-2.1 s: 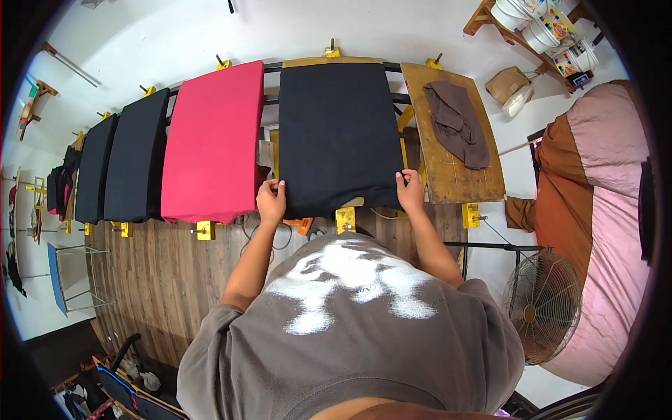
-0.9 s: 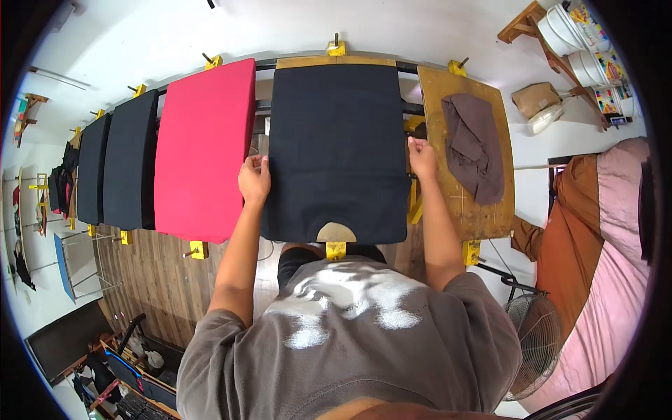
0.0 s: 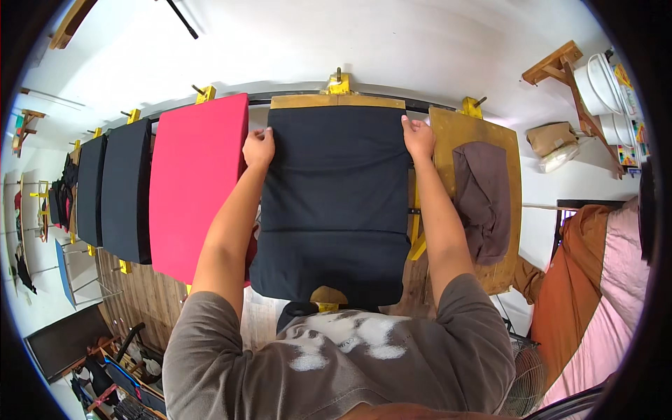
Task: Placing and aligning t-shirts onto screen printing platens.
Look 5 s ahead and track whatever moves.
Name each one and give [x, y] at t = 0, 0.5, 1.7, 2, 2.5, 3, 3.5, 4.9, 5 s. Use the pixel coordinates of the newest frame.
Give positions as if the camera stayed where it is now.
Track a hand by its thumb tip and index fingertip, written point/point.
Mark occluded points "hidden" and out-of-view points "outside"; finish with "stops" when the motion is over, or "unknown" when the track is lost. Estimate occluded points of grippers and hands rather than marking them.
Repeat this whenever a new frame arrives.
black t-shirt: [336, 191] [336, 184] [330, 206] [328, 210] [329, 215] [331, 217] [334, 200] [336, 191] [335, 190]
left hand: [268, 129]/[260, 134] [271, 99]/[266, 106] [305, 298]/[300, 293] [295, 302]/[293, 299] [293, 306]/[292, 303] [293, 309]/[293, 306] [257, 279]/[264, 280] [259, 269]/[265, 273] [252, 267]/[260, 270]
right hand: [406, 118]/[412, 123] [406, 105]/[412, 112] [348, 295]/[352, 291] [356, 301]/[359, 298] [358, 306]/[360, 303] [359, 310]/[361, 307] [402, 282]/[396, 283] [404, 271]/[396, 273] [413, 265]/[407, 271]

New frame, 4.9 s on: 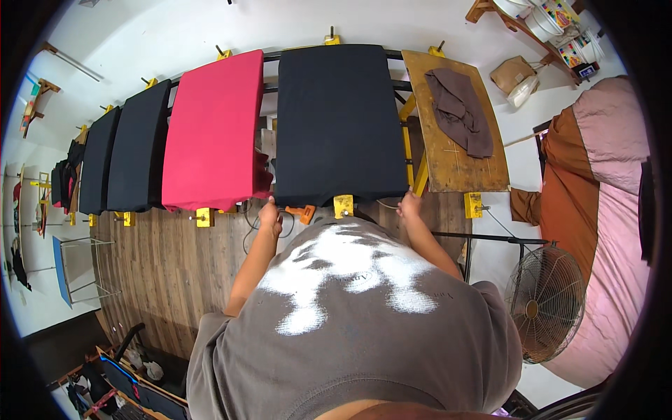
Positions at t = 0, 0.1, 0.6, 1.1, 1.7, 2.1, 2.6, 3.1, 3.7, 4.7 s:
left hand: [271, 195]/[276, 201] [264, 195]/[271, 201] [301, 192]/[313, 210] [319, 193]/[314, 207] [319, 198]/[312, 212] [317, 198]/[315, 212] [326, 196]/[319, 211] [329, 200]/[319, 211] [274, 206]/[281, 211] [271, 198]/[277, 202]
right hand: [409, 185]/[402, 194] [416, 181]/[411, 192] [368, 190]/[369, 205] [365, 193]/[371, 204] [364, 198]/[374, 206] [371, 200]/[372, 207] [367, 193]/[373, 205] [367, 199]/[373, 209] [406, 193]/[401, 201] [409, 203]/[413, 215]

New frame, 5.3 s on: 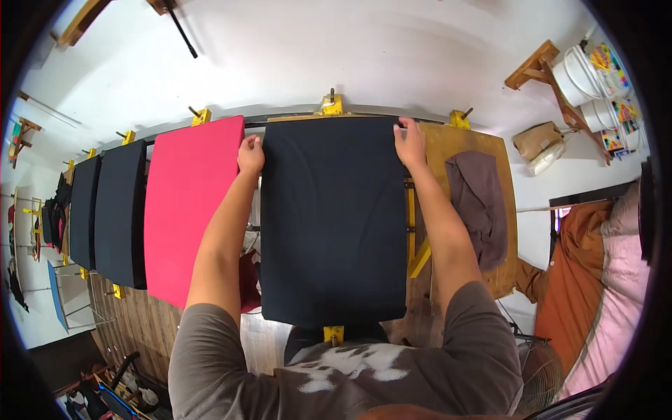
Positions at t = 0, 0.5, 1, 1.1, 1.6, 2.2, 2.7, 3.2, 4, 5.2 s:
left hand: [257, 138]/[255, 137] [265, 122]/[262, 125] [265, 120]/[262, 125] [265, 119]/[263, 126] [274, 112]/[264, 114] [307, 130]/[289, 106] [258, 199]/[271, 205] [259, 194]/[269, 200] [259, 223]/[271, 233] [265, 275]/[272, 270]
right hand: [394, 127]/[400, 122] [391, 119]/[393, 119] [399, 118]/[400, 121] [399, 118]/[400, 120] [407, 118]/[410, 120] [389, 125]/[402, 113] [411, 191]/[398, 199] [410, 187]/[402, 193] [410, 226]/[406, 232] [409, 269]/[396, 268]

